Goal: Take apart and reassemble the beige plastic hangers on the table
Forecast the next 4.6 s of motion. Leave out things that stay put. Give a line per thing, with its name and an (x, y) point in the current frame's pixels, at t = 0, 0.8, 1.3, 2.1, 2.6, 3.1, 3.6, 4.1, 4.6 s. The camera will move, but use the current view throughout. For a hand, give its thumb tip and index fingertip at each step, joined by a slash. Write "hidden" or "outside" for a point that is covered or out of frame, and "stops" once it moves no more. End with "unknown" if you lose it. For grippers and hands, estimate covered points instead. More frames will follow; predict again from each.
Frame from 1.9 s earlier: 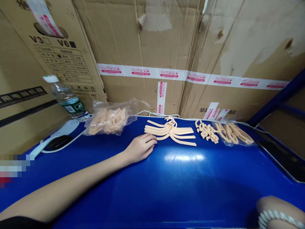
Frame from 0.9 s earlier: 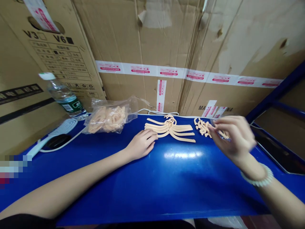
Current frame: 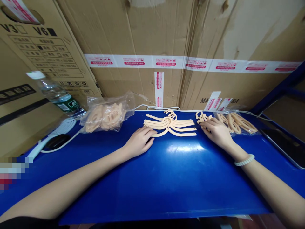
beige plastic hanger: (169, 129) (169, 128) (168, 127) (167, 130) (167, 131) (166, 133) (167, 124) (167, 143) (169, 142)
small beige hook piece: (204, 122) (210, 120) (203, 122) (204, 126) (204, 126) (205, 126) (209, 122) (212, 136) (213, 150)
left hand: (153, 138)/(157, 134) (153, 137)/(160, 132) (153, 135)/(157, 134) (151, 134)/(155, 134) (151, 135)/(156, 134) (151, 135)/(156, 136) (154, 137)/(159, 131) (151, 141)/(151, 142) (150, 147)/(150, 149)
right hand: (203, 127)/(199, 125) (212, 120)/(216, 118) (198, 131)/(204, 118) (195, 132)/(196, 133) (194, 132)/(196, 134) (193, 135)/(196, 136) (197, 128)/(196, 125) (212, 137)/(211, 135) (214, 150)/(217, 150)

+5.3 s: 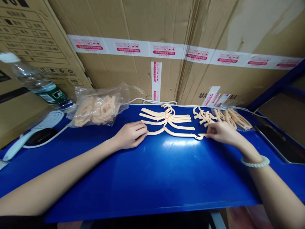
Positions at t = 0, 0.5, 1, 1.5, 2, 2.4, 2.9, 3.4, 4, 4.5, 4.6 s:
small beige hook piece: (204, 135) (202, 132) stops
left hand: (146, 134)/(147, 136) (146, 134)/(147, 133) (146, 132)/(147, 131) (146, 131)/(147, 131) (144, 130)/(147, 129) (144, 128)/(146, 128) (146, 135)/(150, 136) (146, 131)/(150, 132) (146, 130)/(151, 127) (147, 130)/(149, 128) (147, 130)/(149, 128)
right hand: (206, 134)/(210, 135) (201, 131)/(204, 130) (200, 126)/(204, 128) (198, 125)/(198, 131) (202, 122)/(206, 124) (201, 122)/(199, 125) (190, 127)/(189, 128) (194, 125)/(198, 127) (191, 130)/(195, 132) (203, 122)/(198, 119) (202, 123)/(196, 120)

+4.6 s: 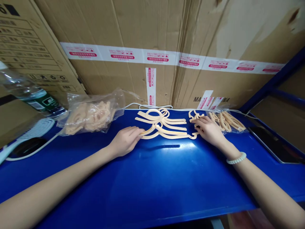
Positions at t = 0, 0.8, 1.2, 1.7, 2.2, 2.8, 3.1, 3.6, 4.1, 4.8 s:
beige plastic hanger: (155, 126) (155, 125) (155, 124) (154, 126) (153, 149) (153, 139) (154, 139) (153, 136) (153, 131) (154, 131)
small beige hook piece: (198, 120) (207, 111) (200, 119) (205, 119) (197, 120) (199, 124) (197, 124) (203, 123) (198, 126) (197, 126)
left hand: (142, 135)/(144, 133) (142, 134)/(144, 132) (141, 133)/(143, 131) (141, 134)/(143, 132) (140, 136)/(144, 135) (143, 139)/(139, 140) (142, 139)/(138, 140) (143, 139)/(141, 139) (141, 137)/(138, 140) (141, 137)/(137, 140)
right hand: (197, 125)/(192, 123) (214, 113)/(212, 108) (200, 122)/(197, 122) (192, 128)/(192, 127) (189, 131)/(188, 131) (190, 130)/(190, 132) (187, 134)/(189, 136) (188, 131)/(193, 135) (188, 132)/(188, 136) (187, 135)/(189, 138)

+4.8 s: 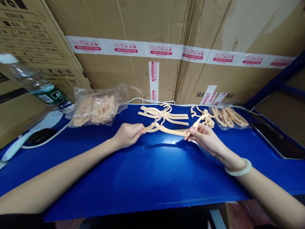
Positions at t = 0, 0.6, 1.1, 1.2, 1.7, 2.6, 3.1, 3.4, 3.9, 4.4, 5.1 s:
small beige hook piece: (199, 120) (193, 126) (197, 121) (201, 118) (205, 119) (200, 122) (202, 119) (204, 121) (204, 119) (200, 121) (201, 117)
left hand: (145, 130)/(141, 133) (146, 133)/(142, 134) (146, 133)/(142, 134) (145, 132)/(142, 133) (144, 131)/(142, 132) (146, 132)/(148, 130) stops
right hand: (189, 128)/(192, 132) (187, 134)/(187, 138) (186, 132)/(192, 134) (188, 130)/(194, 131) (192, 128)/(192, 122) (191, 129)/(195, 130) (190, 131)/(194, 130) (191, 129)/(194, 129) (194, 127)/(197, 129) (190, 131)/(194, 131) (193, 127)/(194, 127)

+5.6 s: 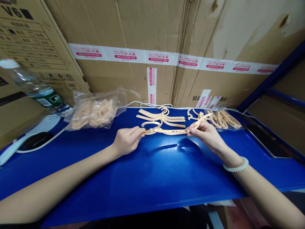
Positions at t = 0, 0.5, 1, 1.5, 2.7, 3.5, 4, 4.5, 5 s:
beige plastic hanger: (155, 130) (156, 132) (156, 131) (154, 119) (156, 133) (159, 133) stops
small beige hook piece: (200, 120) (193, 122) (197, 122) (207, 121) (192, 134) (196, 133) (195, 136) stops
left hand: (143, 134)/(145, 132) (143, 134)/(146, 132) (143, 134)/(147, 132) (144, 130)/(144, 128) (143, 137)/(145, 133) (142, 138)/(138, 139) (142, 138)/(138, 138) (142, 138)/(138, 139) (141, 127)/(143, 119)
right hand: (189, 129)/(190, 128) (186, 132)/(187, 134) (185, 133)/(188, 133) (196, 122)/(194, 124) (184, 138)/(182, 130) (189, 134)/(188, 130) (196, 122)/(199, 124) (195, 123)/(199, 126) (192, 123)/(194, 125)

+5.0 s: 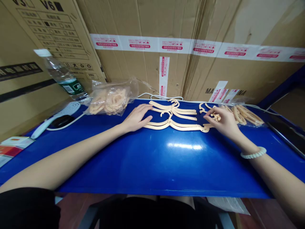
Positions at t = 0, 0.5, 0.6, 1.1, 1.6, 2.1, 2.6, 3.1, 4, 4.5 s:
beige plastic hanger: (172, 112) (172, 112) (172, 112) (172, 105) (174, 104) (173, 107) (171, 111) (166, 106) (168, 107) (170, 109)
small beige hook piece: hidden hidden hidden hidden hidden (202, 108) (204, 107) (208, 106) (222, 106) (212, 108)
left hand: (151, 116)/(154, 110) (152, 116)/(154, 114) (152, 116)/(154, 115) (145, 109)/(151, 110) (148, 111)/(151, 111) (152, 117)/(156, 115) (152, 117)/(154, 117) (150, 113)/(152, 114) (150, 114)/(151, 115) (150, 116)/(151, 117)
right hand: (206, 115)/(208, 117) (196, 124)/(191, 122) (196, 124)/(191, 121) (196, 125)/(190, 112) (199, 120)/(199, 119) (196, 122)/(194, 119) (208, 114)/(201, 109) (204, 112)/(202, 114) (205, 113)/(208, 112) (202, 113)/(202, 117)

